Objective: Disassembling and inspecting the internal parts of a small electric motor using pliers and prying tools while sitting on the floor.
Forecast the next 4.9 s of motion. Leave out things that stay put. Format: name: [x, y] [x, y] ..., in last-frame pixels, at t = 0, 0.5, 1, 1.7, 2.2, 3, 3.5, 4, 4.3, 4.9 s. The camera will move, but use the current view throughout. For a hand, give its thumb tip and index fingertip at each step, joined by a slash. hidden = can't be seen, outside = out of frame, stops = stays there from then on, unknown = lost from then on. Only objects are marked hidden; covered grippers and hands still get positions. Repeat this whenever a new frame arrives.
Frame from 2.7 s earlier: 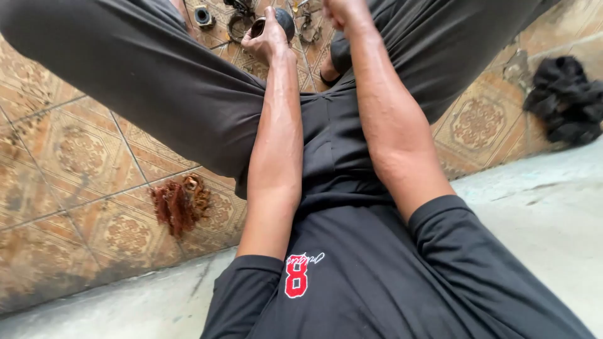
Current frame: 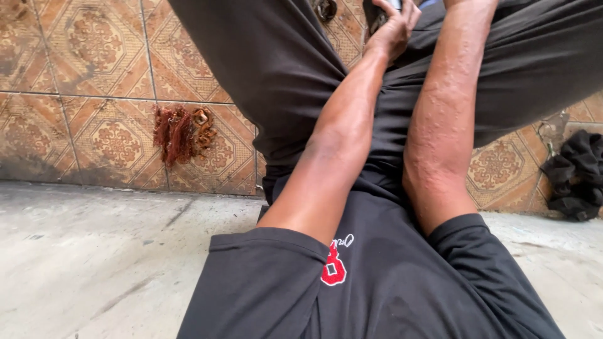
dark cylindrical motor housing: hidden hidden [386, 8] [373, 16] [397, 9] outside outside outside outside outside
right hand: [383, 6]/outside [387, 4]/outside [386, 8]/outside outside unknown

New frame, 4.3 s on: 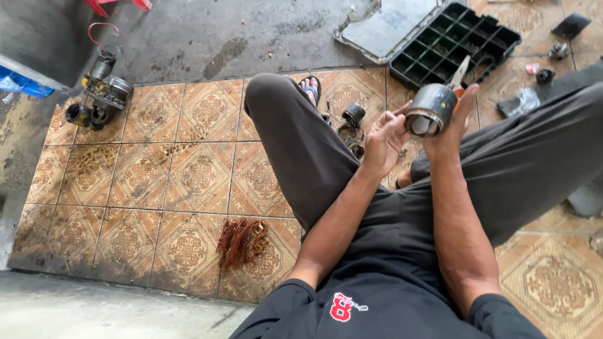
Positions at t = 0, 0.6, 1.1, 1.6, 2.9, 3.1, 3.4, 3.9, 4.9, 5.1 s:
dark cylindrical motor housing: [430, 110] [427, 108] [421, 108] [428, 109] [391, 125] [362, 114] [349, 118] [350, 124] [356, 124] [357, 123]
orange-handled needle-nose pliers: [458, 85] [448, 86] [437, 98] [428, 109] [423, 101] [446, 112] [402, 187] [385, 176] [389, 174] [390, 173]
left hand: [398, 112]/[398, 120] [379, 110]/[402, 119] [411, 120]/[406, 121] [405, 128]/[394, 136] [377, 105]/[407, 111] [332, 110]/[372, 100] [319, 114]/[359, 91] [321, 121]/[359, 102] [325, 118]/[363, 104] [326, 117]/[365, 103]
right hand: [473, 90]/[449, 88] [454, 90]/[443, 99] [446, 90]/[434, 97] [449, 95]/[436, 101] [446, 90]/[433, 94] [466, 114]/[438, 104] [416, 192]/[405, 199] [392, 179]/[392, 193] [394, 177]/[384, 182] [395, 178]/[387, 186]

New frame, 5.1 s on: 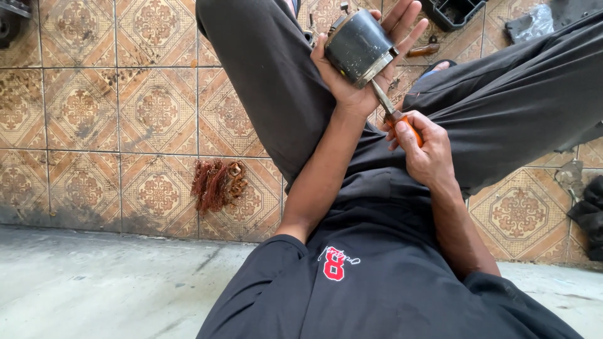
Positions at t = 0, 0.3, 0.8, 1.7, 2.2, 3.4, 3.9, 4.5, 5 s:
dark cylindrical motor housing: [360, 48] [360, 48] [363, 49] [361, 46] [366, 45] [401, 63] [409, 62] [419, 73] [416, 70]
orange-handled needle-nose pliers: [394, 116] [394, 115] [397, 116] [404, 119] [407, 115] [445, 129] [436, 116] [447, 103] [446, 103]
left hand: [318, 38]/[374, 18] [317, 36]/[375, 15] [322, 37]/[381, 16] [322, 31]/[379, 23] [320, 31]/[384, 13] [437, 71]/[397, 48] [435, 74]/[406, 45] [447, 92]/[416, 75] [446, 96]/[426, 83]
right hand: [399, 122]/[388, 131] [399, 121]/[393, 134] [400, 121]/[391, 124] [416, 123]/[402, 133] [420, 122]/[412, 131] [444, 140]/[447, 146] [433, 126]/[439, 128] [444, 112]/[449, 117] [439, 115]/[447, 118]

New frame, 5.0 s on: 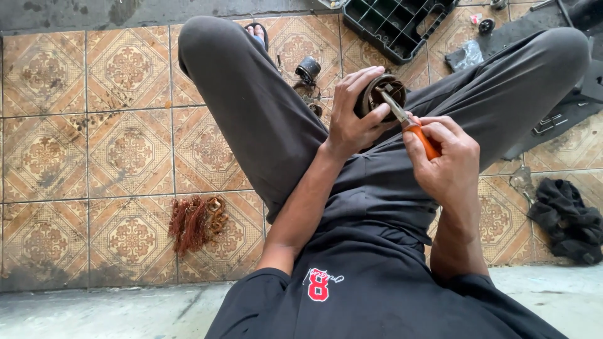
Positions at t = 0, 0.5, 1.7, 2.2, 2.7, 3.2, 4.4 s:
dark cylindrical motor housing: [380, 97] [384, 99] [389, 94] [391, 97] [386, 101] [386, 101] [401, 109]
orange-handled needle-nose pliers: [409, 123] [415, 125] [417, 101] [424, 105] [419, 105] [415, 111] [450, 104]
left hand: [408, 117]/[389, 107] [411, 116]/[391, 110] [384, 70]/[382, 78] [384, 77]/[376, 83] [398, 86]/[376, 99] [397, 88]/[383, 97] [379, 103]/[382, 102]
right hand: [405, 134]/[412, 136] [410, 136]/[419, 138] [382, 108]/[406, 101] [379, 115]/[415, 103] [375, 120]/[411, 102] [376, 122]/[409, 116] [406, 126]/[440, 94]

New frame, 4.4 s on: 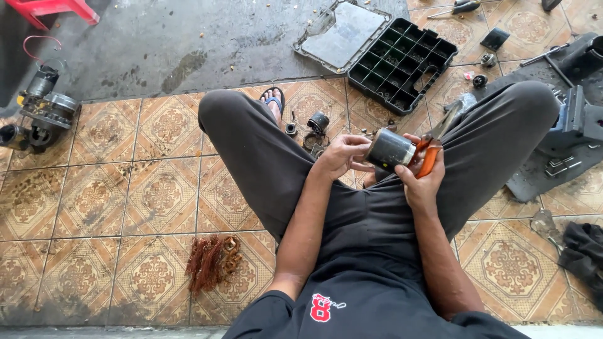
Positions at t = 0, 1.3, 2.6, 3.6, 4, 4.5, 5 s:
dark cylindrical motor housing: [391, 152] [384, 149] [370, 147] [350, 136] [349, 136] [355, 138] [353, 140]
orange-handled needle-nose pliers: [432, 146] [422, 150] [396, 148] [364, 197] [369, 196] [371, 179] [374, 183]
left hand: [372, 148]/[375, 146] [375, 140]/[374, 140] [373, 128]/[369, 139] [332, 126]/[351, 113] [336, 127]/[351, 111] [346, 130]/[355, 120] [344, 130]/[338, 124]
right hand: [394, 165]/[423, 138] [385, 164]/[415, 140] [360, 161]/[386, 147] [383, 198]/[353, 199] [384, 199]/[360, 192] [382, 179]/[361, 178] [382, 188]/[364, 183]

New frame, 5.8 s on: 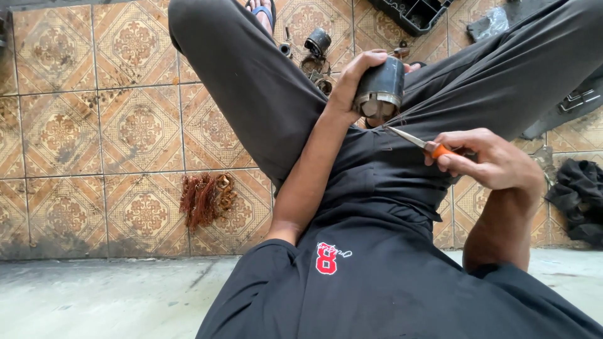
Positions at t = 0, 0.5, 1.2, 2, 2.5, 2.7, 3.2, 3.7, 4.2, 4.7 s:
dark cylindrical motor housing: [380, 87] [345, 59] [353, 68] [346, 57] [354, 57] [347, 59] [363, 75] [336, 58] [336, 58] [341, 55]
orange-handled needle-nose pliers: [431, 147] [392, 135] [419, 136] [383, 120] [377, 111] [382, 118] [422, 137] [389, 128] [372, 119] [377, 116]
left hand: [382, 56]/[384, 59] [328, 42]/[323, 37] [342, 42]/[353, 38] [321, 39]/[326, 37] [334, 38]/[331, 40] [328, 38]/[329, 35] [361, 35]/[375, 39] [312, 37]/[326, 37] [309, 36]/[331, 32] [312, 33]/[333, 28]
right hand: [437, 158]/[424, 161] [412, 140]/[381, 135] [423, 144]/[415, 156] [385, 124]/[383, 140] [381, 113]/[380, 134] [389, 121]/[377, 132] [429, 139]/[436, 158] [392, 136]/[376, 135] [369, 128]/[372, 136] [374, 124]/[380, 135]

